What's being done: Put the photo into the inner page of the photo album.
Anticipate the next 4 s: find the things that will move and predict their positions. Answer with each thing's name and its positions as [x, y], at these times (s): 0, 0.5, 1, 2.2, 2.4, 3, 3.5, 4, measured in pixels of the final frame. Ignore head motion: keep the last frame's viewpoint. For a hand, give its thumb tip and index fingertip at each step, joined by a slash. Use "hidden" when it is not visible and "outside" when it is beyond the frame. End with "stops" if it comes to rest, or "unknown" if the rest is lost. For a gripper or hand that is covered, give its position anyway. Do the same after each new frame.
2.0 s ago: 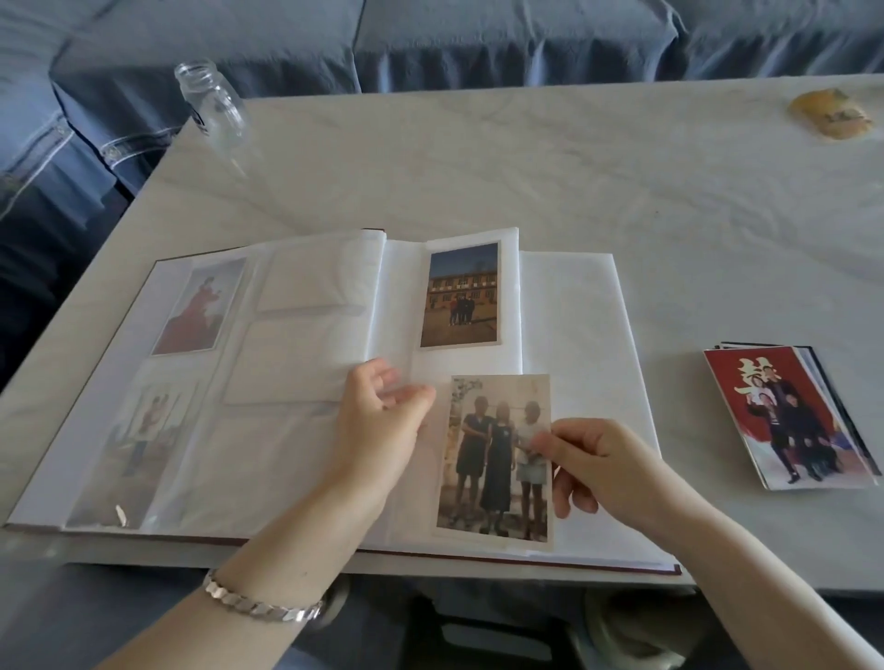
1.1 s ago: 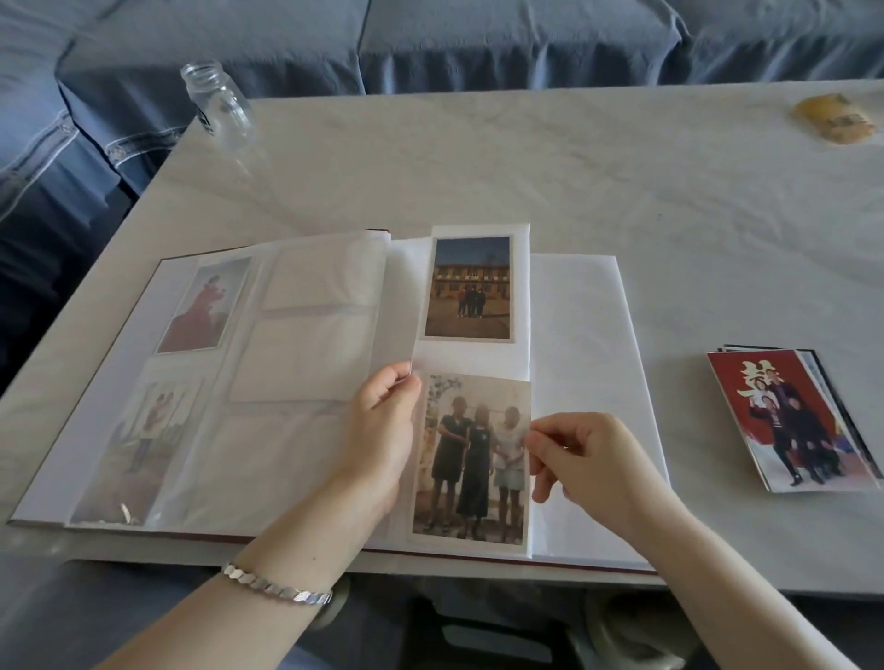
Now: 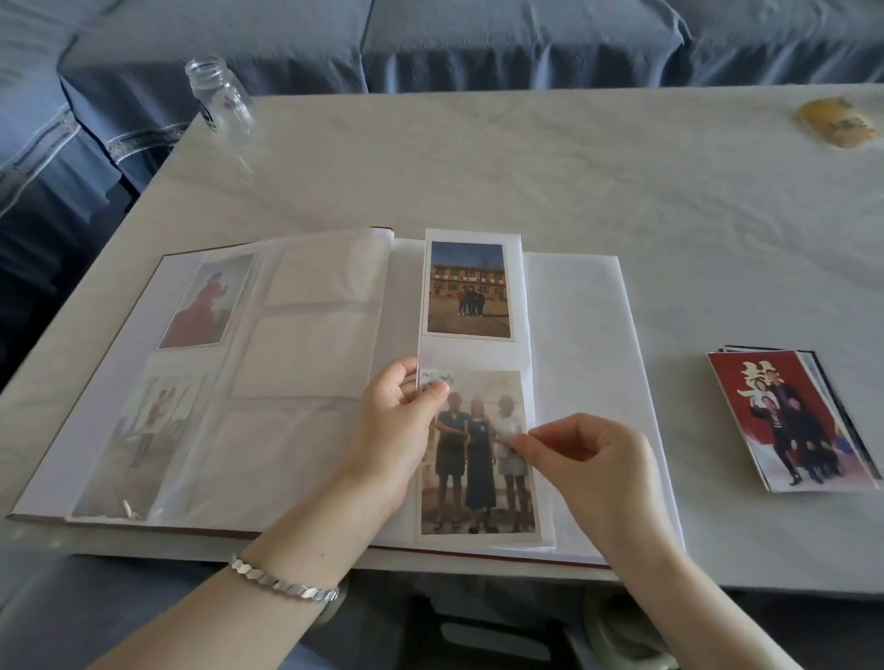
sepia photo of three people: [477, 455] [469, 452] [473, 458] [292, 438] [299, 406] stops
red family photo: [791, 420] [791, 420] [759, 390] [542, 303] [462, 297] [483, 280] [520, 287] [557, 302]
clear plastic album page: [475, 362] [476, 362] [479, 370] [350, 366] [355, 355] stops
left hand: [443, 378]/[424, 351] [442, 377]/[428, 354] [471, 361]/[441, 303] [303, 342]/[291, 292] [402, 325]/[405, 305] [451, 249]/[435, 210] [481, 265]/[473, 264] [536, 288]/[514, 295]
right hand: [510, 432]/[522, 438] [515, 432]/[523, 440] [703, 382]/[733, 355] [583, 346]/[552, 308] [511, 345]/[480, 302] [564, 358]/[568, 302] [589, 371]/[583, 333] [584, 381]/[585, 342]

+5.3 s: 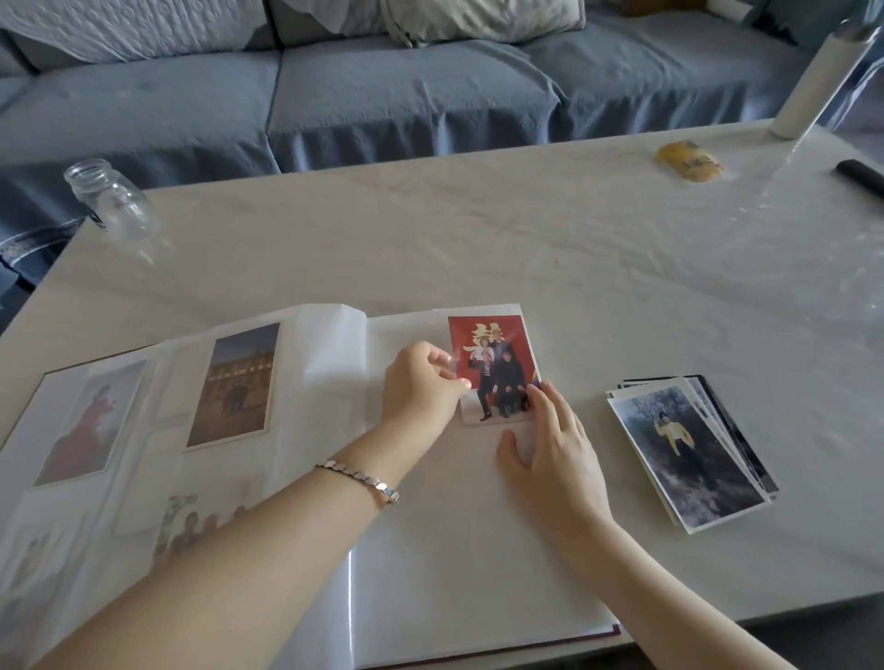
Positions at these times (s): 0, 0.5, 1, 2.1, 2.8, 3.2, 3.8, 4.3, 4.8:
photo of person in yellow jacket: [687, 453] [687, 453] [654, 417] [461, 421] [395, 479] [449, 536] [496, 548] [501, 547] [530, 544]
left hand: [467, 377]/[452, 361] [458, 375]/[457, 361] [463, 375]/[452, 350] [450, 407]/[459, 415] [380, 419]/[381, 378] [430, 473]/[419, 432] [478, 474]/[468, 447] [448, 487]/[457, 465] [479, 492]/[465, 464]
right hand: [507, 431]/[530, 378] [507, 427]/[525, 379] [603, 441]/[623, 398] [473, 480]/[463, 460] [527, 494]/[538, 437] [528, 498]/[538, 442] [532, 496]/[537, 444] [570, 486]/[544, 452] [566, 485]/[544, 453]

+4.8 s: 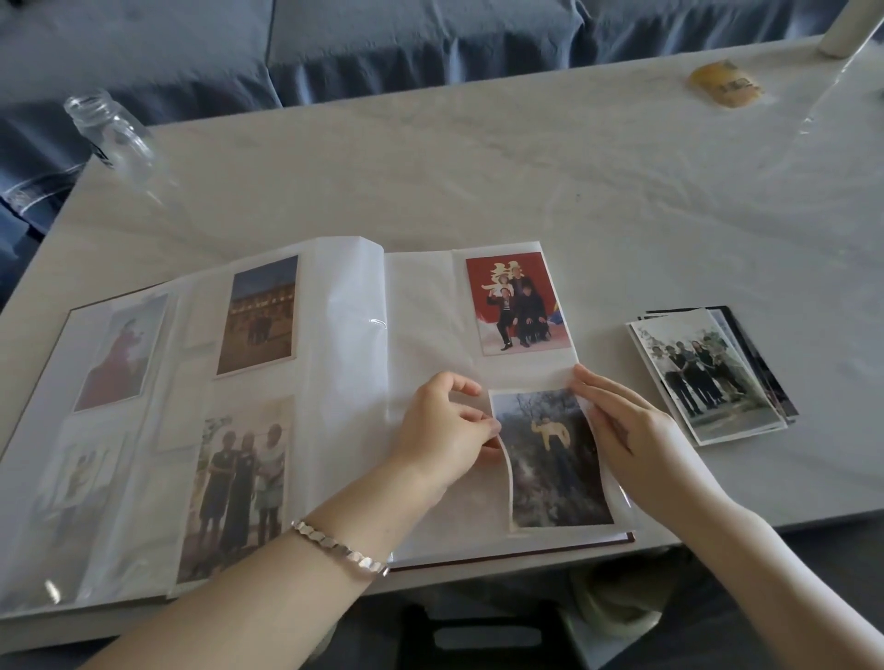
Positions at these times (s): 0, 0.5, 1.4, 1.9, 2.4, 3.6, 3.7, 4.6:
faded group photo: [707, 374] [707, 374] [707, 374] [707, 374] [707, 374] [707, 374] [707, 374] [707, 353]
left hand: [499, 415]/[485, 389] [501, 410]/[486, 379] [505, 397]/[479, 363] [499, 395]/[478, 360] [503, 382]/[506, 369] [549, 438]/[506, 402] [548, 440]/[507, 405] [509, 416]/[504, 410]
right hand: [585, 409]/[563, 380] [588, 407]/[564, 379] [586, 406]/[562, 378] [586, 390]/[566, 369] [596, 370]/[563, 383] [589, 395]/[586, 354] [589, 395]/[585, 357] [643, 384]/[626, 353]

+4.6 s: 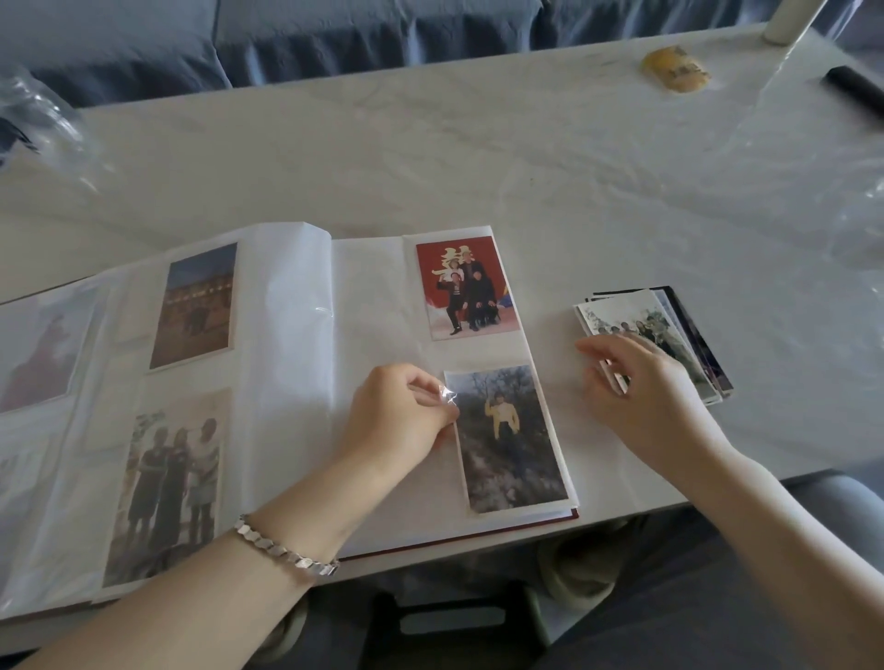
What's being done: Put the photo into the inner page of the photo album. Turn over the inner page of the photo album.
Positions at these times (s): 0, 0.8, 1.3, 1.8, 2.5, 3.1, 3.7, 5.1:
red family photo: [467, 287] [467, 287] [467, 287] [467, 287] [433, 242] hidden hidden hidden
faded group photo: [646, 332] [514, 311] [568, 319] [619, 337] [600, 308] [433, 312] [376, 299] [361, 268]
clear plastic album page: [428, 359] [428, 359] [428, 359] [424, 366] [417, 380] [274, 395] [282, 396] [282, 396]
left hand: [457, 401]/[451, 394] [522, 314]/[537, 319] [492, 267]/[508, 308] [534, 345]/[481, 303] [485, 294]/[431, 325] [232, 364]/[247, 320] [294, 299]/[254, 254] [259, 301]/[239, 255]
right hand: [586, 363]/[571, 334] [546, 360]/[527, 329] [593, 317]/[590, 297] [655, 314]/[643, 295] [636, 303]/[627, 283] [457, 297]/[450, 283] [403, 261]/[403, 262] [373, 229]/[371, 247]

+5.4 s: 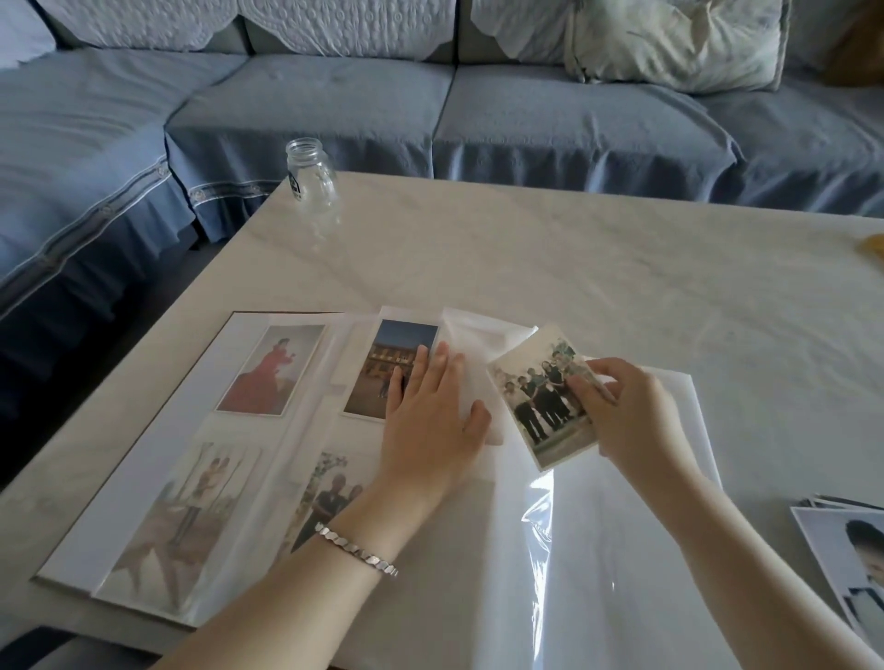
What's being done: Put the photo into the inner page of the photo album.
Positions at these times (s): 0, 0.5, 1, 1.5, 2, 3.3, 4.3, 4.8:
faded group photo: [547, 397] [539, 377] [546, 368] [515, 367] [496, 378] [456, 363] [454, 362] [436, 364]
clear plastic album page: [463, 495] [463, 495] [463, 495] [463, 495] [447, 476] [458, 466] [454, 472] [439, 471]
left hand: [476, 391]/[457, 338] [464, 384]/[451, 340] [441, 381]/[443, 344] [443, 383]/[445, 347] [419, 371]/[392, 333] [409, 378]/[418, 340] [403, 370]/[408, 340] [403, 364]/[403, 336]
right hand: [573, 370]/[569, 368] [586, 375]/[563, 387] [598, 376]/[575, 385] [559, 389]/[546, 391] [521, 405]/[517, 399] [493, 368]/[494, 385] [490, 389]/[494, 369] [482, 383]/[469, 375]

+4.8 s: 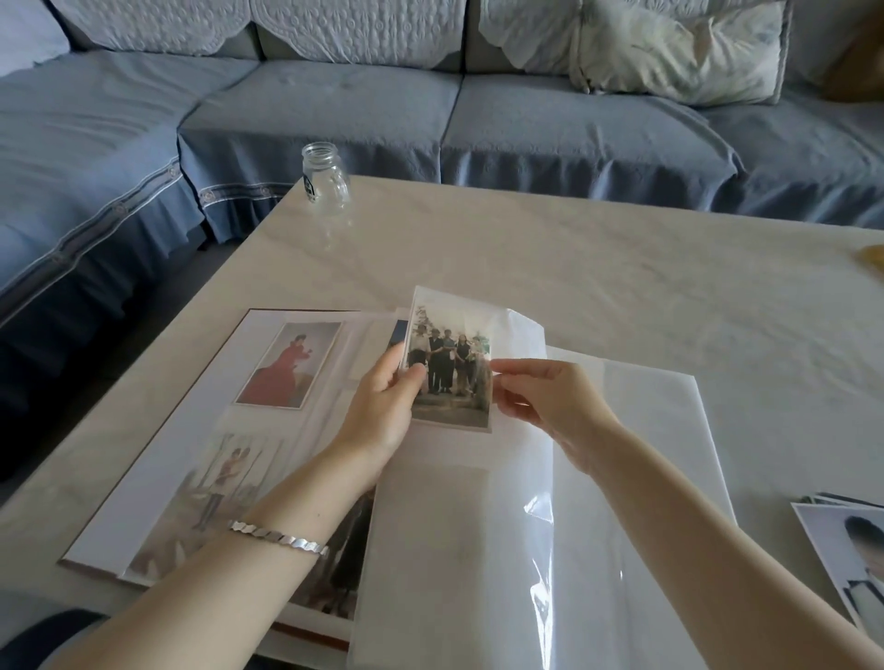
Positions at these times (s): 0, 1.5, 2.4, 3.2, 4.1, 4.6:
faded group photo: [450, 362] [431, 372] [431, 372] [431, 372] [431, 372] [473, 353]
portrait photo of boy in uniform: [852, 566] outside [671, 507] [556, 521] [483, 591] [482, 550]
clear plastic album page: [456, 463] [468, 459] [468, 459] [468, 459] [462, 461] [464, 434]
left hand: [420, 361]/[419, 334] [651, 462]/[660, 462] [574, 424]/[573, 411] [464, 482]/[445, 404] [446, 459]/[440, 409] [408, 437]/[401, 402]
right hand: [496, 380]/[484, 372] [831, 554]/[833, 543] [647, 475]/[638, 475] [566, 505]/[570, 501] [496, 553]/[492, 558] [503, 524]/[497, 522]

